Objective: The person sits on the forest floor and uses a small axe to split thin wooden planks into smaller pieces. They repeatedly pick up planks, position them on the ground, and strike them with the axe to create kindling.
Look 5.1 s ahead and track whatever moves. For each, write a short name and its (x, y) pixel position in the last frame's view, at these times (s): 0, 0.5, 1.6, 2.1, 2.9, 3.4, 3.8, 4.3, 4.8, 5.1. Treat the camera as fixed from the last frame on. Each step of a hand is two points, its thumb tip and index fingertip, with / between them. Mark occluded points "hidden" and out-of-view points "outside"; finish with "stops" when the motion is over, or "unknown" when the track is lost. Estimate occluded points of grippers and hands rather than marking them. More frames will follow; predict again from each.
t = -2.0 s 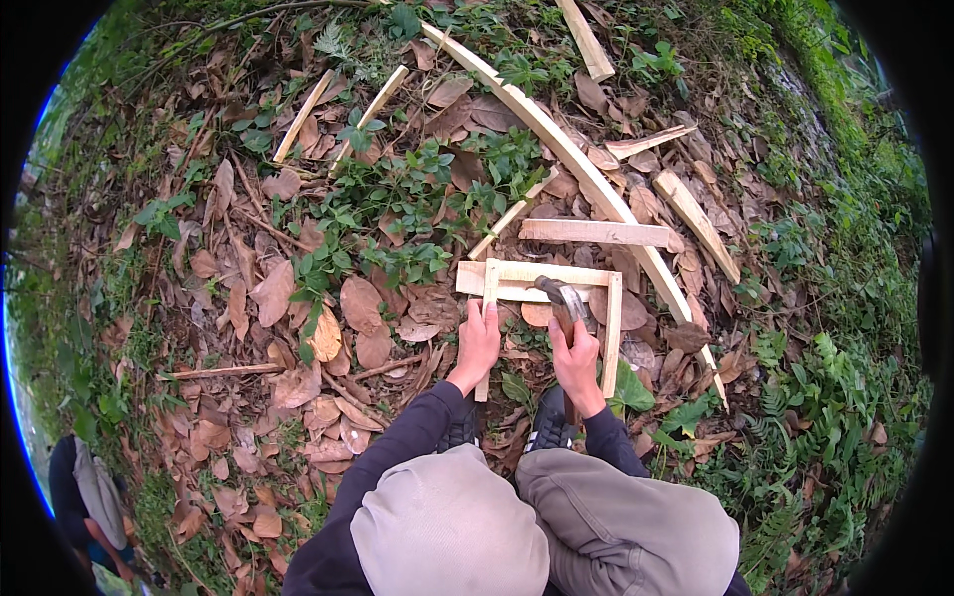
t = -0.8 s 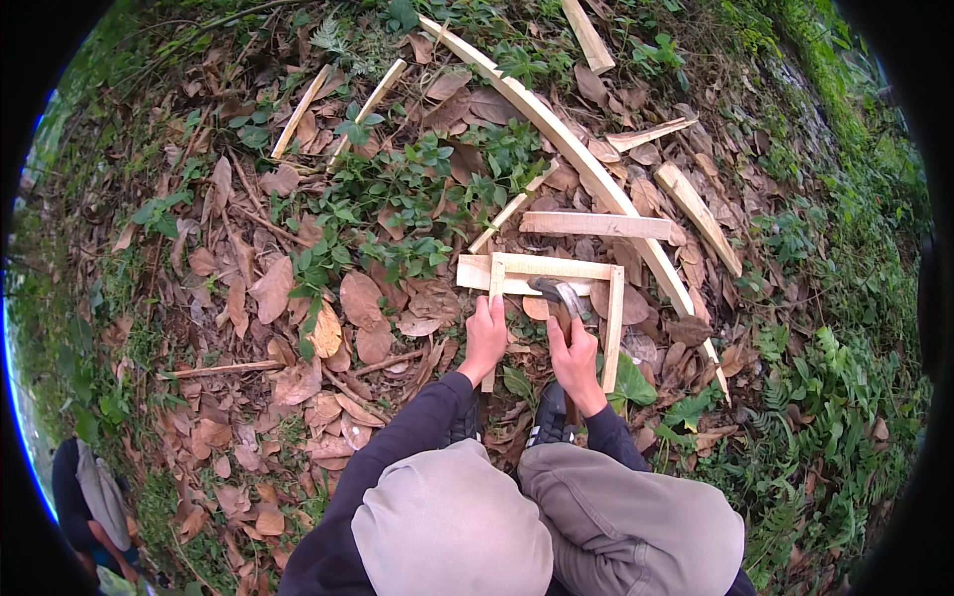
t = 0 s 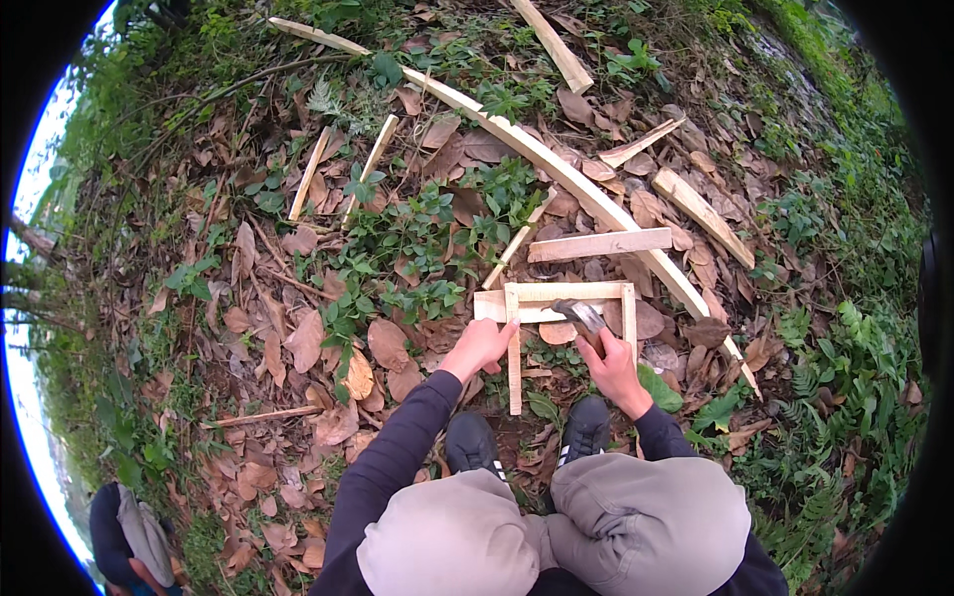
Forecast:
claw hammer with wooden handle: (596, 340) (669, 284) (616, 388) (570, 295) (546, 305) (548, 316) (552, 316) (553, 320) stops
U-shaped wooden frame: (568, 291) (568, 291) (558, 296) (553, 295) (525, 312) (539, 321) stops
left hand: (514, 320)/(493, 343) (463, 352)/(444, 348) (539, 347)/(519, 337) (525, 342)/(506, 339) (476, 337)/(470, 332) (479, 334)/(477, 339) (486, 327)/(482, 338) (488, 327)/(482, 339) (489, 333)/(485, 348) (492, 336)/(487, 352)
right hand: (580, 342)/(595, 349) (638, 308)/(643, 278) (598, 392)/(618, 384) (550, 302)/(569, 291) (539, 306)/(551, 294) (529, 318)/(547, 302) (531, 318)/(552, 306) (533, 320)/(552, 306) (542, 323)/(546, 309) (541, 326)/(547, 313)

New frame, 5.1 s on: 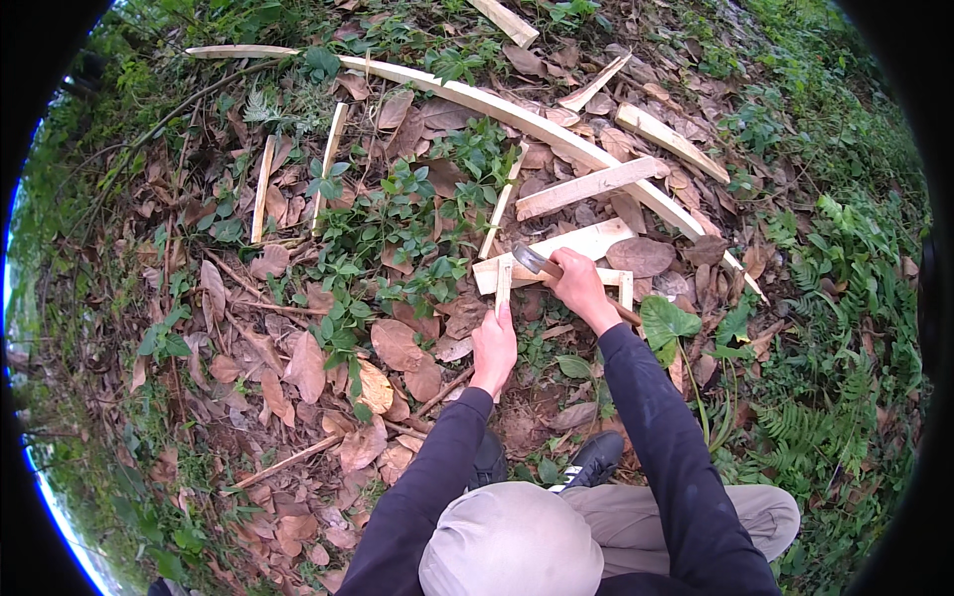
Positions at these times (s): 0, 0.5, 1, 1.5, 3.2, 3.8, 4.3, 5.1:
claw hammer with wooden handle: (563, 277) (570, 295) (564, 293) (557, 293) (565, 271) (548, 292) (570, 274) (562, 279)
right hand: (551, 280)/(555, 265) (552, 287)/(564, 281) (552, 298)/(562, 291) (545, 296)/(557, 287) (553, 275)/(565, 270) (533, 286)/(549, 284) (553, 277)/(563, 277) (549, 277)/(562, 279)

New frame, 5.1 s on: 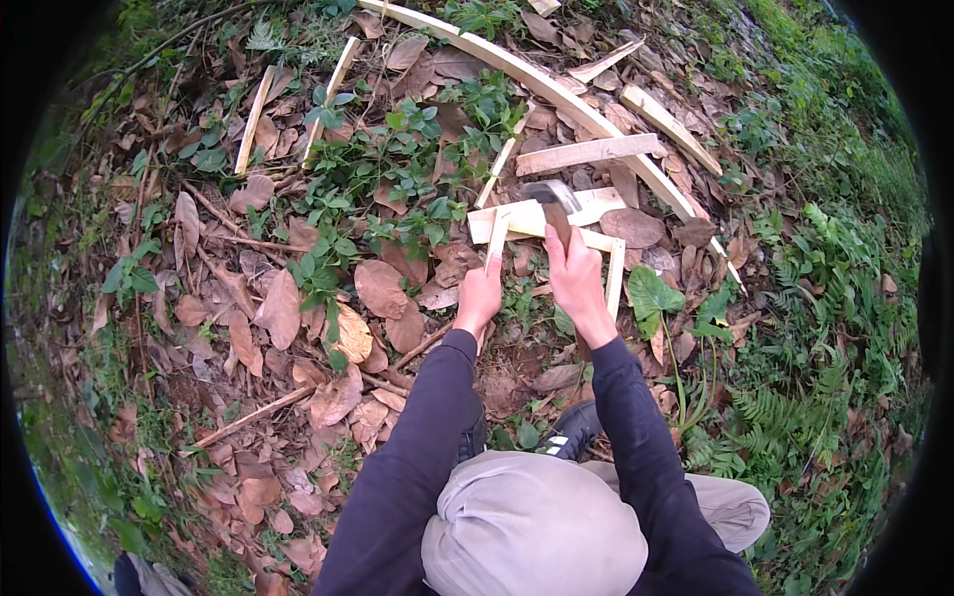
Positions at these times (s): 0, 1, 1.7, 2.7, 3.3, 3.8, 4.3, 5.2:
claw hammer with wooden handle: (562, 234) (574, 271) (565, 267) (548, 264) (532, 266) (552, 261) (561, 256) (566, 251)
right hand: (551, 230)/(561, 235) (558, 275)/(569, 258) (547, 298)/(547, 310) (533, 306)/(536, 318) (532, 308)/(538, 317) (543, 303)/(544, 313) (554, 298)/(552, 307) (550, 295)/(549, 306)

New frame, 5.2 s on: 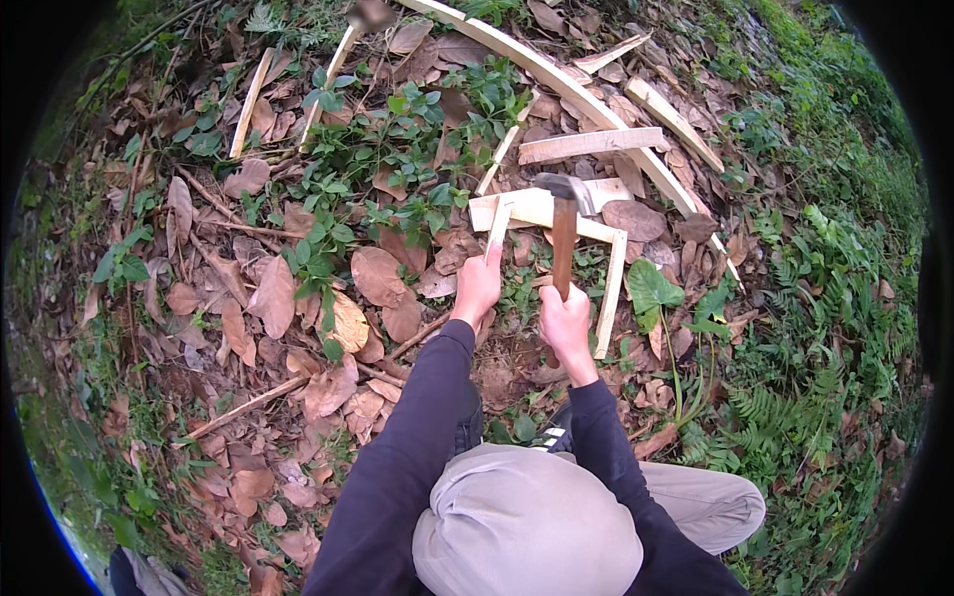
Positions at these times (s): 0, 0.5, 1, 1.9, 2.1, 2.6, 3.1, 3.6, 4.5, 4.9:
claw hammer with wooden handle: (563, 243) (643, 248) (603, 245) (619, 222) (547, 250) (568, 229) (619, 202) (616, 224) (595, 219) (617, 213)
right hand: (547, 287)/(545, 298) (590, 270)/(591, 289) (561, 278)/(559, 290) (577, 258)/(577, 270) (541, 286)/(541, 297) (551, 272)/(552, 284) (581, 244)/(576, 261) (580, 268)/(578, 288) (565, 260)/(567, 281) (576, 252)/(575, 268)

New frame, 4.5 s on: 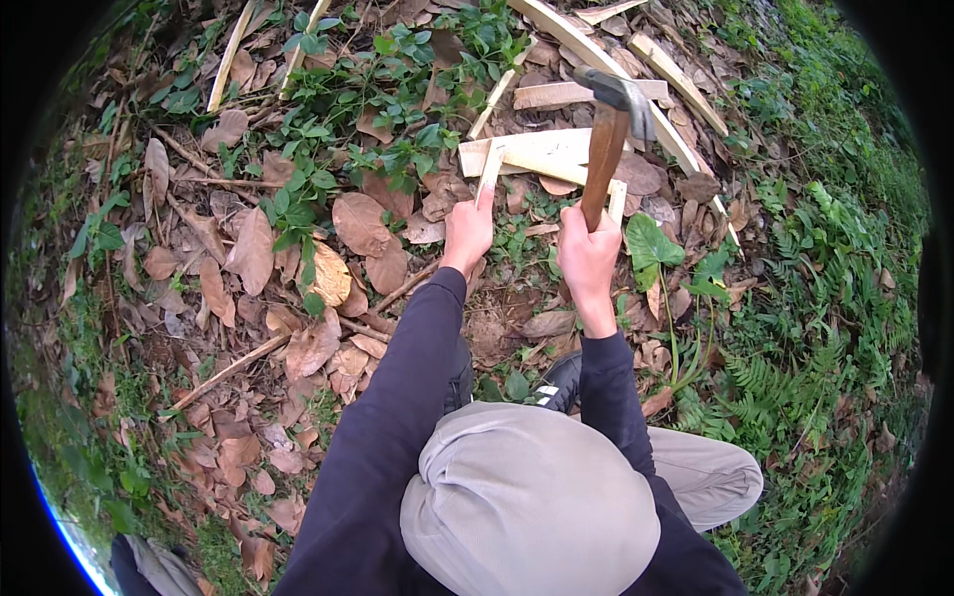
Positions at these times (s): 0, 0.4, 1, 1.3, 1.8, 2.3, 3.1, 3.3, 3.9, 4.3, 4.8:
claw hammer with wooden handle: (602, 167) (626, 162) (591, 200) (724, 208) (607, 184) (687, 230) (702, 195) (563, 198) (614, 165) (534, 190) (598, 176)
right hand: (569, 209)/(569, 231) (581, 201)/(579, 217) (560, 226)/(555, 239) (645, 195)/(641, 224) (561, 215)/(560, 235) (608, 216)/(604, 244) (626, 193)/(623, 208) (552, 232)/(551, 246) (584, 204)/(578, 217) (528, 228)/(529, 234) (561, 218)/(556, 230)

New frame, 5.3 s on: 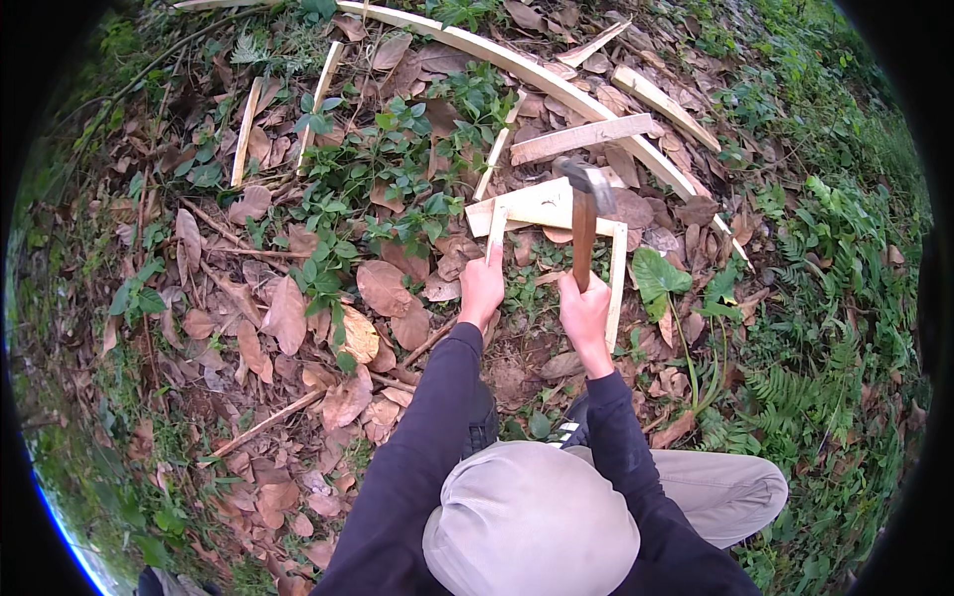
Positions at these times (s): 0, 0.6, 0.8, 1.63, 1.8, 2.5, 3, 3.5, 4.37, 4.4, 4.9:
claw hammer with wooden handle: (583, 235) (694, 273) (556, 245) (535, 258) (558, 230) (733, 230) (601, 227) (625, 210) (610, 193) stops
U-shaped wooden frame: (560, 219) (567, 218) (565, 217) (569, 218) (560, 213) (567, 217) (568, 220) (558, 220) (549, 235) (548, 234) (548, 245)
left hand: (497, 242)/(494, 272) (503, 242)/(499, 273) (499, 238)/(497, 270) (505, 239)/(501, 271) (498, 240)/(495, 273) (505, 247)/(502, 276) (507, 255)/(512, 273) (499, 247)/(488, 265) (482, 270)/(492, 301) (480, 273)/(491, 302) (479, 279)/(486, 310)
right hand: (565, 273)/(561, 284) (610, 257)/(600, 276) (551, 281)/(551, 290) (546, 281)/(545, 294) (545, 274)/(548, 287) (667, 234)/(667, 260) (583, 256)/(581, 278) (643, 233)/(658, 233) (527, 224)/(541, 210) stops

